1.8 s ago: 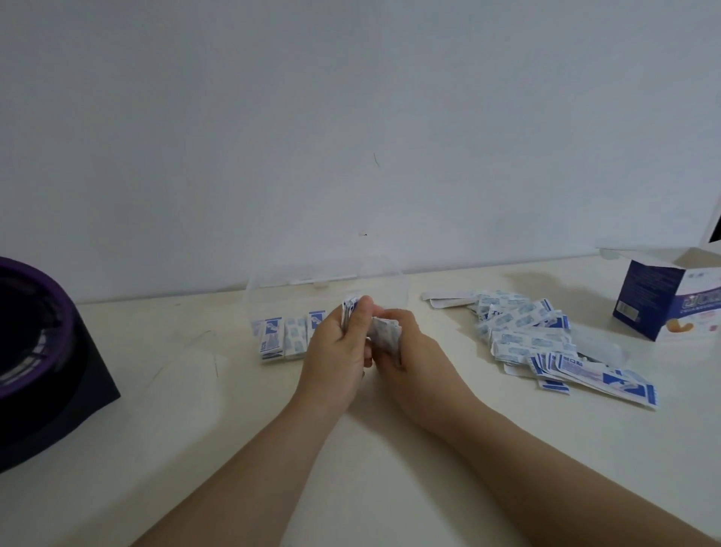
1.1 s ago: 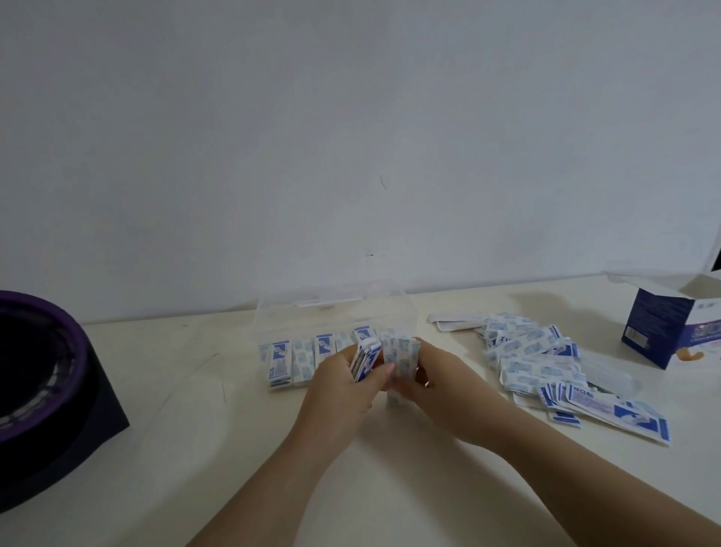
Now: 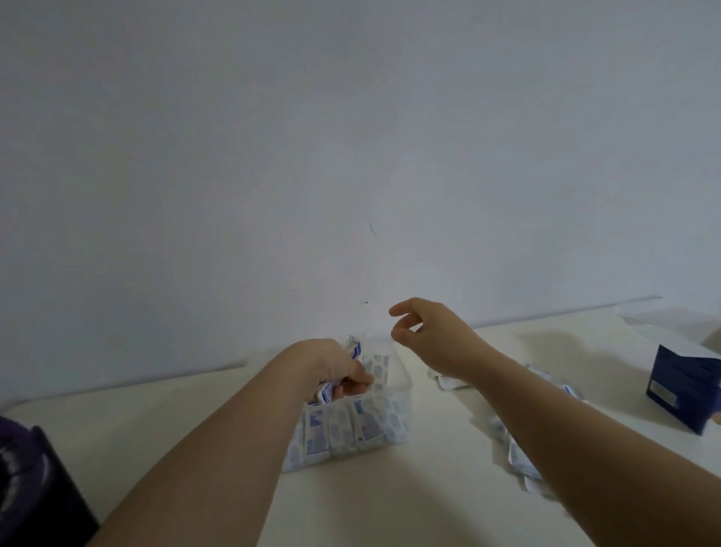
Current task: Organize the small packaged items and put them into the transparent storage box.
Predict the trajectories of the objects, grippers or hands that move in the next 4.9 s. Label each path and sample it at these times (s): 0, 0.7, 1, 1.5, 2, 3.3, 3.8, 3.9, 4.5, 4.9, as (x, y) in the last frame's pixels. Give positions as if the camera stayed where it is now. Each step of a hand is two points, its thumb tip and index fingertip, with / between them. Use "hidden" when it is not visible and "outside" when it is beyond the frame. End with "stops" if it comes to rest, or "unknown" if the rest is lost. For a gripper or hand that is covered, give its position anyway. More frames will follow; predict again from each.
stack of blue-and-white bandages: (337, 374) (380, 378) (343, 343) (344, 330) (337, 336) (363, 384) (363, 394) (360, 394) (355, 400) (357, 406)
stack of pale patterned bandages: (375, 373) (394, 416) stops
left hand: (370, 382)/(361, 385) (384, 391)/(366, 384) (370, 325)/(369, 335) (372, 305)/(378, 318) (358, 320)/(379, 325) (353, 390)/(348, 390) (358, 394)/(345, 400) (357, 391)/(343, 395) (346, 392)/(342, 401) (337, 408)/(328, 413)
right hand: (391, 325)/(386, 309) (390, 343)/(379, 330) (365, 357)/(371, 282) (328, 395)/(325, 250) (314, 385)/(304, 283) (372, 357)/(375, 355) (368, 360)/(367, 367) (364, 365)/(365, 370) (367, 379)/(364, 378) (363, 380)/(370, 384)

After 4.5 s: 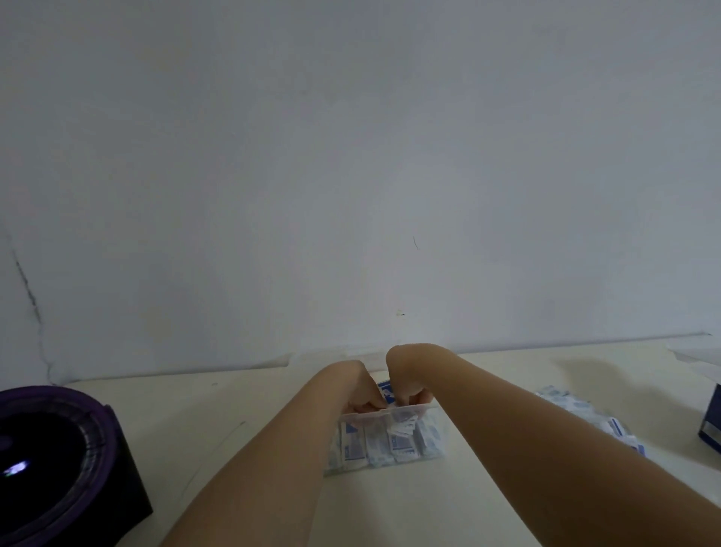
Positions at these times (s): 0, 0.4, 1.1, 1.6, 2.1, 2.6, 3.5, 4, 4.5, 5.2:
stack of blue-and-white bandages: hidden hidden hidden (685, 541) (685, 541) (675, 509) (488, 485) (478, 491) (446, 498) outside
single blue-and-white bandage: hidden hidden hidden (618, 541) (618, 541) (618, 541) (618, 541) (618, 541) (622, 546) (526, 491)
bunch of pale patterned bandages: hidden hidden hidden (604, 498) (604, 498) (604, 498) (604, 498) (604, 498) (604, 498) outside
left hand: (384, 401)/(379, 410) (374, 416)/(364, 421) (387, 414)/(375, 405) (407, 339)/(421, 332) (517, 477)/(536, 477) (517, 495)/(541, 500) (519, 489)/(536, 464) (542, 492)/(547, 487) (463, 455)/(487, 453) (521, 469)/(555, 536)
right hand: (406, 391)/(406, 390) (402, 392)/(410, 397) (409, 381)/(415, 392) (532, 369)/(515, 370) outside/(636, 481) (665, 529)/(658, 494) (504, 504)/(474, 487) (487, 525)/(469, 515) (621, 538)/(617, 522) (552, 500)/(560, 519)

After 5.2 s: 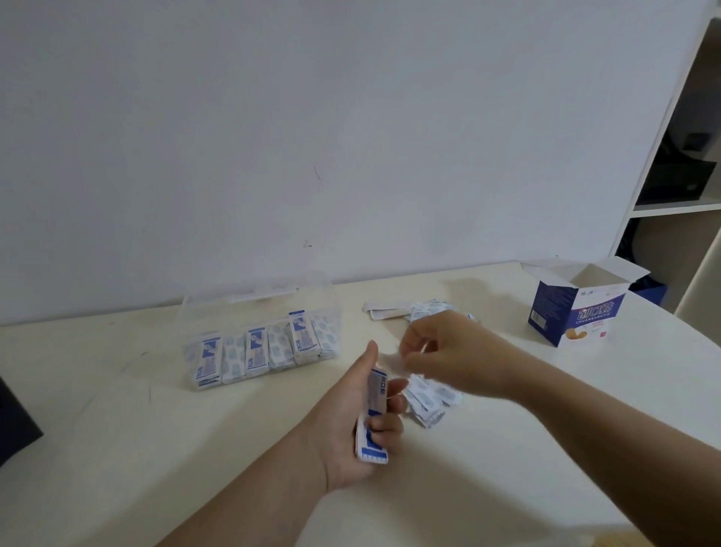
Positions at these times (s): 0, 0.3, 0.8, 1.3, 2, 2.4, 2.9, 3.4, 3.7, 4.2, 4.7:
stack of blue-and-white bandages: (374, 416) (346, 405) (330, 396) (336, 393) (352, 383) (332, 367) (328, 385) (302, 402) (302, 405) (294, 400) (293, 400)
single blue-and-white bandage: (390, 363) (326, 354) (320, 355) (330, 378) hidden hidden hidden hidden hidden hidden hidden
bunch of pale patterned bandages: (429, 398) (399, 378) (414, 384) (429, 350) (465, 320) (375, 351) (363, 371) (339, 368) (336, 367) (318, 361) (318, 359)
small bunch of pale patterned bandages: hidden hidden hidden hidden (443, 350) (443, 350) (443, 350) (435, 353) (445, 345) (354, 355) (361, 354)
left hand: (383, 344)/(402, 386) (360, 361)/(366, 364) (343, 341)/(348, 351) (335, 357)/(349, 345) (371, 360)/(380, 352) (361, 340)/(362, 358) (367, 365)/(363, 367) (333, 363)/(330, 373) (332, 363)/(329, 374) (318, 357)/(315, 367) (314, 355)/(310, 370)
right hand: (399, 359)/(401, 369) (366, 375)/(362, 380) (397, 400)/(423, 381) (419, 360)/(415, 362) (451, 324)/(441, 318) (372, 355)/(352, 358) (364, 370)/(368, 400) (449, 364)/(449, 353) (426, 349)/(460, 356) (354, 354)/(342, 352) (361, 353)/(350, 350)

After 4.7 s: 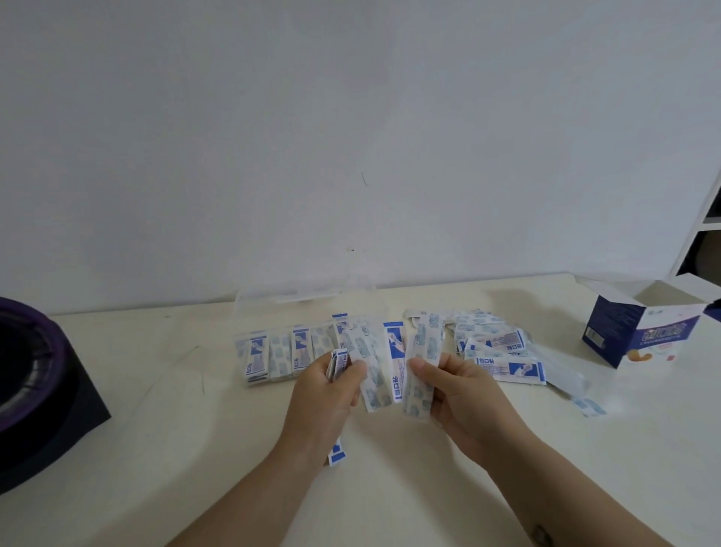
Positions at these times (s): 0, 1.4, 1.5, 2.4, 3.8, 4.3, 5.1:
stack of blue-and-white bandages: (337, 404) (340, 423) (341, 424) (342, 422) (369, 385) (331, 382) (366, 438)
bunch of pale patterned bandages: (367, 365) (384, 388) (385, 390) (387, 389) (401, 376) (437, 368) (399, 363)
small bunch of pale patterned bandages: (424, 365) (431, 421) (428, 429) (422, 434) (413, 374) (439, 369) (396, 362)
single blue-and-white bandage: (395, 361) (419, 370) (416, 378) (410, 382) (396, 346) (361, 364) (360, 398)
left hand: (362, 360)/(358, 376) (383, 387)/(395, 385) (384, 390)/(396, 388) (386, 388)/(392, 387) (385, 371)/(404, 375) (367, 357)/(367, 366) (368, 341)/(400, 363)
right hand: (410, 362)/(399, 358) (426, 382)/(425, 382) (423, 388)/(420, 389) (419, 386)/(417, 390) (389, 380)/(390, 347) (415, 363)/(411, 353) (361, 374)/(364, 386)

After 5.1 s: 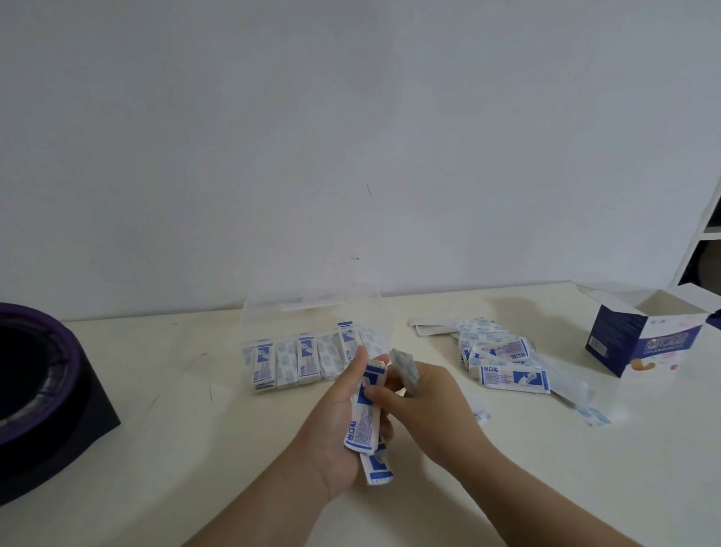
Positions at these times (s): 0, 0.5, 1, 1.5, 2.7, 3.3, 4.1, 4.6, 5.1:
stack of blue-and-white bandages: (373, 445) (367, 411) (389, 411) (367, 387) (361, 379) (331, 271) (353, 300) (358, 302) (338, 304)
bunch of pale patterned bandages: (406, 371) (399, 383) (405, 406) (423, 342) (391, 396) (366, 277) (367, 314) (337, 350) (331, 357)
small bunch of pale patterned bandages: (406, 371) (399, 383) (405, 406) (423, 342) (390, 396) (366, 277) (368, 314) hidden hidden
single blue-and-white bandage: (367, 406) (367, 411) (389, 411) hidden hidden hidden hidden hidden hidden
left hand: (374, 349)/(406, 371) (374, 368)/(386, 369) (413, 389)/(433, 381) (400, 369)/(390, 368) (386, 396)/(378, 404) (356, 272)/(352, 277) (364, 325)/(352, 324) (363, 323)/(348, 322) (337, 314)/(340, 326)
right hand: (368, 382)/(371, 393) (370, 446)/(356, 357) (383, 478)/(352, 348) (380, 372)/(369, 333) (367, 419)/(357, 423) (368, 267)/(375, 286) (374, 267)/(374, 254) (378, 269)/(372, 264) (370, 313)/(361, 319)

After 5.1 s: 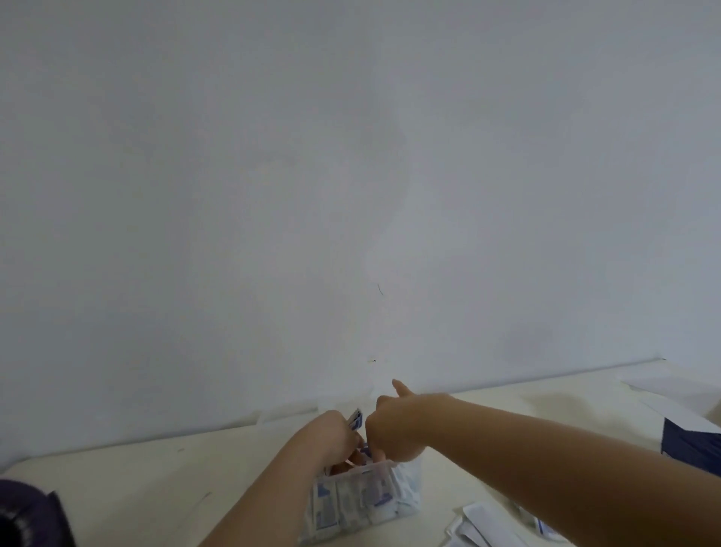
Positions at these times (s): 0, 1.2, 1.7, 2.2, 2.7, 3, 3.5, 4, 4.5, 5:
stack of blue-and-white bandages: (355, 423) (347, 425) (278, 409) (285, 409) (266, 412) (244, 406) (276, 412) (264, 494) (263, 509) (252, 530)
left hand: (354, 437)/(358, 450) (355, 439)/(357, 451) (318, 371)/(317, 382) (327, 393)/(345, 400) (319, 420)/(319, 424) (295, 438)/(294, 414) (266, 426)/(259, 397) (255, 453)/(259, 431) (256, 456)/(259, 430) (271, 409)/(276, 388)
right hand: (391, 437)/(382, 441) (381, 434)/(385, 424) (286, 472)/(271, 322) (283, 464)/(261, 334) (291, 397)/(281, 417) (255, 399)/(253, 399) (299, 400)/(296, 414) (284, 477)/(293, 476) (282, 472)/(295, 468) (367, 440)/(351, 432)

